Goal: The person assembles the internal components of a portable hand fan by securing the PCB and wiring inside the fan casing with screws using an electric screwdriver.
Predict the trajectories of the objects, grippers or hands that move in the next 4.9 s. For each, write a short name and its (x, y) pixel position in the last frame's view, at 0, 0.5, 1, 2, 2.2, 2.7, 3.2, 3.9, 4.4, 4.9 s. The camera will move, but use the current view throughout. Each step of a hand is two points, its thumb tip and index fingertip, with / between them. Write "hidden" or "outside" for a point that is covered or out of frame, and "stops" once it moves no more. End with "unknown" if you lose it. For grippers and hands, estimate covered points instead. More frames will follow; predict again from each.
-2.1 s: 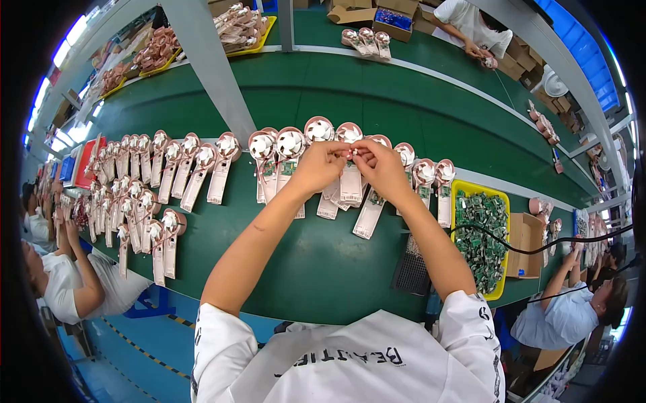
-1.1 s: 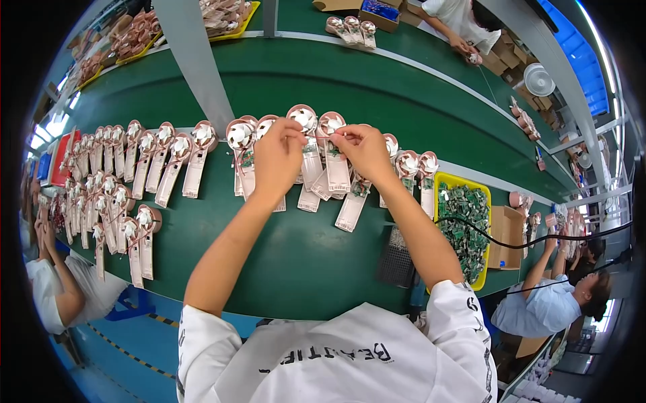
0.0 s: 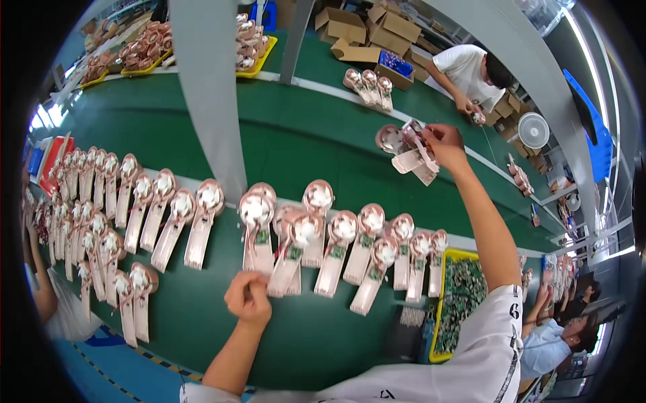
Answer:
bunch of pink fan casings with circuit boards: (407, 149) (412, 107) (414, 111) (403, 103) stops
bunch of pink fan casings with circuit boards: (280, 238) (280, 238) (280, 238) (280, 238) (280, 238) (270, 237) (272, 239) (269, 251) (292, 247) (432, 152)
left hand: (250, 279)/(255, 279) (234, 290)/(239, 288) (241, 290)/(244, 287) (256, 276)/(244, 264) (253, 260)/(234, 236) (248, 236)/(245, 228) (255, 231)/(256, 228) (239, 240)/(254, 236) (206, 246)/(217, 244) (220, 272)/(218, 263)
right hand: (421, 129)/(421, 131) (422, 100)/(423, 100) (416, 108)/(435, 113) (407, 104)/(411, 99) (338, 221)/(334, 195) (280, 245)/(278, 233) (268, 234)/(270, 227) (259, 243)/(259, 234) (302, 219)/(303, 210) (439, 140)/(439, 139)

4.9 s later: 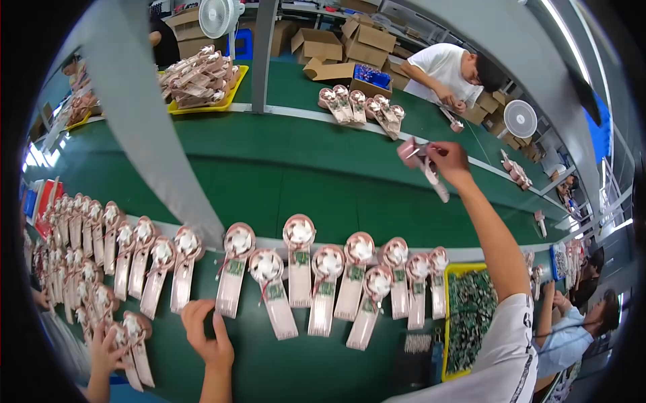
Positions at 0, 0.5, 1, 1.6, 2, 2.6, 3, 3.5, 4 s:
bunch of pink fan casings with circuit boards: (421, 163) (415, 128) (423, 129) (414, 126) stops
bunch of pink fan casings with circuit boards: (270, 272) (270, 272) (270, 272) (270, 272) (270, 272) (270, 285) (268, 287) (262, 296) (261, 300)
left hand: (211, 315)/(208, 306) (216, 322)/(213, 314) (218, 317)/(207, 301) (251, 316)/(237, 292) (268, 308)/(235, 270) (253, 292)/(243, 291) (252, 298)/(247, 292) (231, 296)/(232, 288) (249, 305)/(245, 291)
right hand: (427, 149)/(428, 147) (414, 124)/(426, 126) (413, 135)/(429, 134) (374, 155)/(378, 146) (303, 258)/(290, 238) (293, 289)/(292, 285) (272, 306)/(278, 282) (262, 307)/(277, 296) (267, 305)/(265, 296)

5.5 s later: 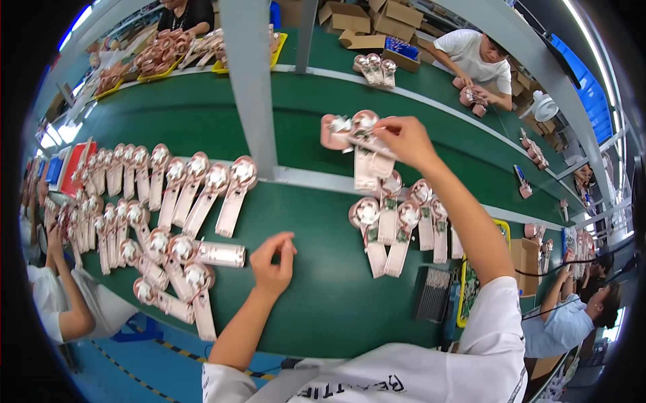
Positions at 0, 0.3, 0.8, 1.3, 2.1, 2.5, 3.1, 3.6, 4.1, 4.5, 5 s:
bunch of pink fan casings with circuit boards: (358, 143) (419, 102) (415, 87) (410, 88) (407, 90) (417, 85) (417, 85) (417, 85) hidden hidden hidden
bunch of pink fan casings with circuit boards: (385, 224) (385, 224) (385, 224) (385, 224) (385, 224) (385, 224) (385, 224) (382, 224) (381, 220) (376, 214) (373, 237)
left hand: (285, 242)/(287, 235) (291, 251)/(293, 246) (287, 252)/(289, 249) (287, 254)/(289, 249) (289, 259)/(291, 254) (295, 249)/(294, 236) (355, 240)/(356, 230) (353, 221)/(356, 216) (358, 215)/(357, 213) (350, 206)/(348, 205) (372, 228)/(373, 221)
right hand: (377, 132)/(377, 130) (427, 95)/(428, 94) (421, 86)/(421, 85) (419, 77)/(419, 78) (420, 80)/(425, 83) (427, 97)/(425, 98) (398, 247)/(407, 227) (400, 230)/(408, 221) (398, 203)/(401, 185) (395, 207)/(394, 203) (380, 233)/(380, 225)

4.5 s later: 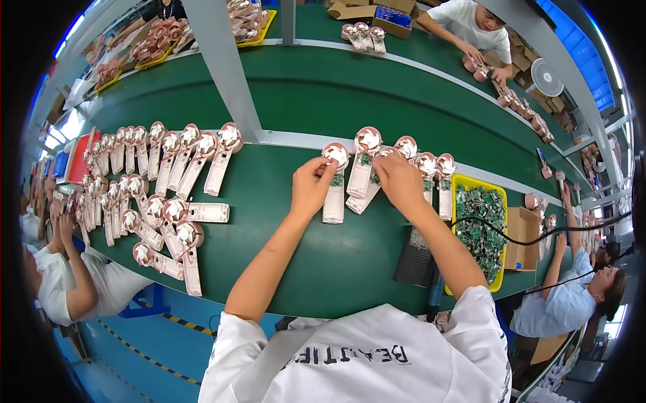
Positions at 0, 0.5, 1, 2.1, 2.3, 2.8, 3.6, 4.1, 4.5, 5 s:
bunch of pink fan casings with circuit boards: (357, 171) (353, 193) (353, 191) (358, 151) (368, 106) (377, 42) (374, 37) stops
bunch of pink fan casings with circuit boards: (428, 173) (428, 173) (428, 173) (428, 173) (428, 173) (428, 173) (428, 173) (428, 173) (417, 181) (418, 186)
left hand: (333, 164)/(331, 164) (353, 185)/(355, 178) (344, 192)/(359, 177) (296, 169)/(302, 163) (298, 173)/(305, 169) (307, 187)/(313, 181) (299, 176)/(305, 172) (392, 193)/(387, 157) (398, 161)/(395, 141) (407, 188)/(404, 176)
right hand: (378, 164)/(378, 161) (362, 190)/(362, 182) (357, 189)/(360, 182) (373, 141)/(376, 137) (383, 92)/(385, 89) (383, 35)/(387, 38) (420, 61)/(419, 59) (436, 198)/(438, 177) (430, 183)/(430, 179) (421, 191)/(420, 187)

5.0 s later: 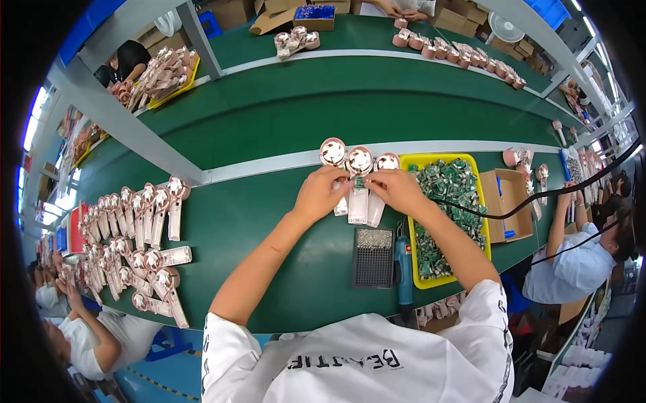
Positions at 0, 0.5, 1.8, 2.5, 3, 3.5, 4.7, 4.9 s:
bunch of pink fan casings with circuit boards: (358, 181) (354, 179) (351, 171) (349, 55) (344, 48) (355, 38) (317, 53) (317, 53)
pink fan casing with white blades: (169, 258) (169, 258) (169, 258) (169, 258) (169, 258) (169, 258) (196, 282) (200, 289)
left hand: (351, 186)/(345, 174) (348, 164)/(345, 164) (298, 170)/(302, 165) (305, 184)/(310, 180) (312, 192)/(313, 183) (321, 188)/(322, 181) (171, 277)/(149, 274) (160, 273)/(147, 269)
right hand: (368, 185)/(367, 180) (365, 174)/(365, 166) (362, 159)/(360, 156) (362, 43)/(365, 42) (356, 43)/(367, 36) (367, 44)/(372, 42) (234, 296)/(230, 284) (231, 314)/(223, 304)

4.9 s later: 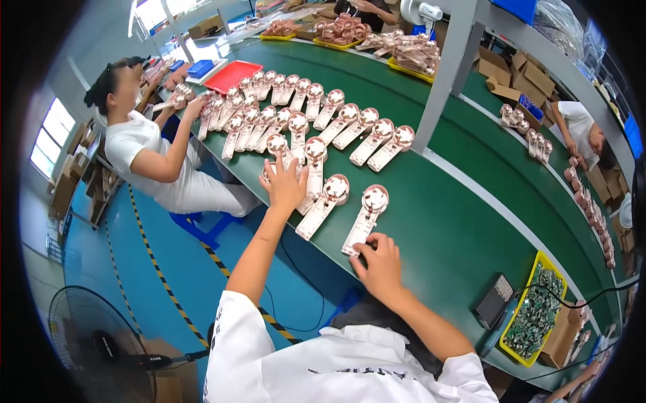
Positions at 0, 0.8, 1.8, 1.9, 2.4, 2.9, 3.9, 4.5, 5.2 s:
pink fan casing with white blades: (366, 219) (379, 214) (406, 240) (408, 248) (421, 266) (407, 266) (413, 267) (431, 303) (435, 305)
pink fan casing with white blades: (323, 206) (340, 204) (377, 231) (381, 236) (412, 253) (453, 261) stops
bunch of pink fan casings with loose wires: (298, 161) (297, 166) (331, 198) (337, 202) (384, 210) (398, 218) stops
small green circuit board: hidden hidden hidden hidden hidden hidden (475, 329) (457, 324) (457, 315)
left hand: (306, 174)/(294, 158) (305, 179)/(302, 167) (338, 226)/(330, 209) (341, 236)/(334, 217) (361, 245)/(369, 222) (354, 227)/(370, 203) (428, 280)/(438, 276) (440, 297)/(442, 300) (435, 284)/(441, 296)
right hand: (354, 260)/(358, 248) (312, 232)/(325, 217) (353, 267)/(364, 240) (355, 273)/(367, 248) (364, 282)/(387, 258) (514, 347)/(522, 340) (481, 328)/(476, 319) (457, 327)/(455, 316) (461, 314)/(457, 303)

